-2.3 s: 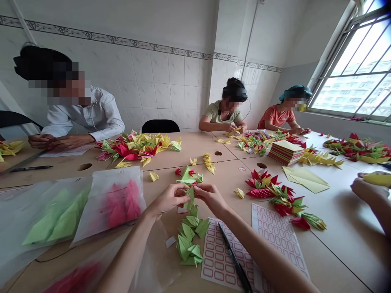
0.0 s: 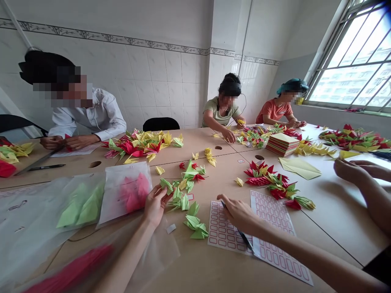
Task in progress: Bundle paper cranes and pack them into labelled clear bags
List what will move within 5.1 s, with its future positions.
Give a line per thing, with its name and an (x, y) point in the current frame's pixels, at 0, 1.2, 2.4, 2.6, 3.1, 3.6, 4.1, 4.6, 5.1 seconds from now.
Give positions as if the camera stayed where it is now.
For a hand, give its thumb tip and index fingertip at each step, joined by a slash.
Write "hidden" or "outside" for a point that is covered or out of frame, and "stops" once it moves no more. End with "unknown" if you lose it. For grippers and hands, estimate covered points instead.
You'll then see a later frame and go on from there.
string of green paper cranes: (186, 207) (205, 189) (196, 216) (196, 217) (197, 217) (197, 216) (196, 218) (197, 218) (193, 225)
black pen: (241, 232) hidden (232, 187) stops
sheet of red-bordered labels: (231, 226) (236, 208) stops
left hand: (170, 188)/(166, 186) (186, 163)/(188, 158) (185, 186)/(182, 185) stops
right hand: (226, 206)/(219, 200) (229, 186)/(214, 177) (193, 200)/(192, 193) (194, 197)/(194, 195) (195, 197)/(200, 197) (195, 196)/(201, 197) (197, 204)/(196, 201) (194, 198)/(193, 201) (190, 206)/(195, 206)

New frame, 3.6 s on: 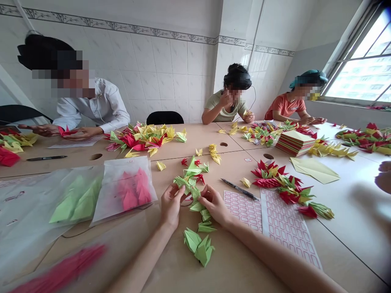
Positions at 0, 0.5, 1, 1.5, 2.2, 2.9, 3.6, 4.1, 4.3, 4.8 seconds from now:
string of green paper cranes: (198, 220) (198, 221) (198, 222) (194, 229) (194, 225) stops
right hand: (197, 197)/(203, 198) (199, 205)/(198, 202) (195, 200)/(194, 202) (191, 208)/(196, 208) (197, 203)/(202, 207) (196, 201)/(202, 206) (196, 201)/(202, 206) (196, 202)/(201, 206) (195, 200)/(201, 206) (196, 199)/(198, 206)

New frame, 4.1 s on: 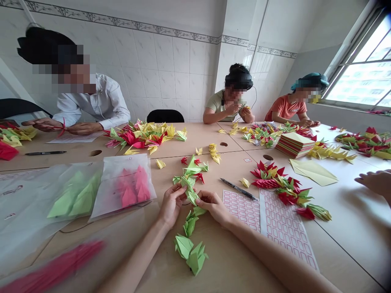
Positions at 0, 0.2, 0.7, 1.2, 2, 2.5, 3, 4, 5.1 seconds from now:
string of green paper cranes: (191, 223) (191, 223) (192, 223) (195, 224) (194, 236) (194, 238) (191, 238) (185, 211) (189, 206)
left hand: (188, 187)/(189, 184) (188, 187)/(187, 184) (190, 189)/(189, 186) (194, 189)/(193, 185) (203, 199)/(204, 196) (206, 206)/(206, 205) (206, 206)/(206, 205) (182, 181)/(182, 180) (185, 182)/(184, 179)
right hand: (195, 201)/(200, 205) (194, 199)/(200, 205) (195, 197)/(197, 205) (203, 193)/(201, 187) (210, 189)/(207, 192) (212, 179)/(212, 185) (213, 171)/(211, 177) (191, 200)/(191, 189) (193, 194)/(188, 190)

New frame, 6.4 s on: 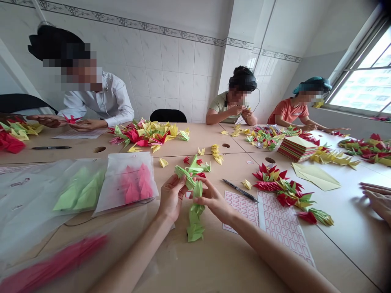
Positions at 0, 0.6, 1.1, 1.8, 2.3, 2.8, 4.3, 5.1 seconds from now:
string of green paper cranes: (195, 202) (196, 194) (190, 193) (192, 188) (194, 195) (195, 199) (193, 190) (193, 195)
left hand: (186, 176)/(186, 174) (182, 174)/(181, 172) (173, 172)/(172, 170) (179, 173)/(179, 169) (178, 171)/(178, 168) (179, 172)/(179, 169) (179, 176)/(179, 174) (180, 179)/(180, 176)
right hand: (195, 201)/(195, 183) (195, 201)/(192, 206) (199, 206)/(201, 196) (200, 192)/(199, 188) (196, 199)/(194, 196) (203, 217)/(191, 202) (197, 197)/(190, 186) (196, 198)/(190, 188)

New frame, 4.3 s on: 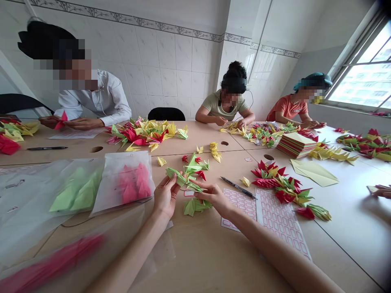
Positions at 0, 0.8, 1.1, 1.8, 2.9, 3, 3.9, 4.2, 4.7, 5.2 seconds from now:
string of green paper cranes: (191, 189) (191, 193) (190, 191) (190, 195) (191, 199) stops
left hand: (177, 175)/(177, 173) (178, 178)/(178, 175) (177, 178)/(177, 176) (179, 178)/(178, 176) (183, 179)/(181, 177) (183, 179)/(181, 177) (186, 180)/(183, 178) (188, 182)/(185, 181) (189, 184)/(188, 183) (191, 184)/(191, 181)
right hand: (194, 195)/(188, 184) (194, 197)/(188, 186) (196, 196)/(190, 188) (193, 197)/(192, 192) (194, 200)/(197, 199) (194, 200)/(198, 200) (195, 198)/(197, 198) (195, 197)/(197, 198) (195, 198)/(197, 186) (197, 195)/(198, 185)

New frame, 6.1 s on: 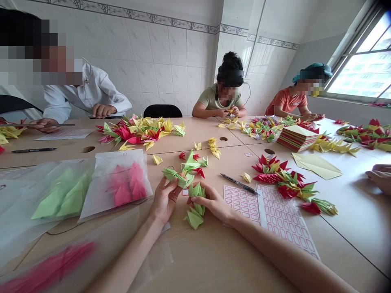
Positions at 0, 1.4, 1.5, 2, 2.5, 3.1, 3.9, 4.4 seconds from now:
left hand: (178, 179)/(176, 174) (174, 178)/(171, 174) (174, 178)/(171, 174) (175, 178)/(171, 175) (175, 178)/(171, 175) (175, 179)/(172, 175) (181, 181)/(176, 175) (185, 183)/(179, 177)
right hand: (191, 200)/(191, 192) (190, 198)/(187, 196) (190, 200)/(188, 199) (192, 193)/(193, 203) (194, 193)/(195, 204) stops

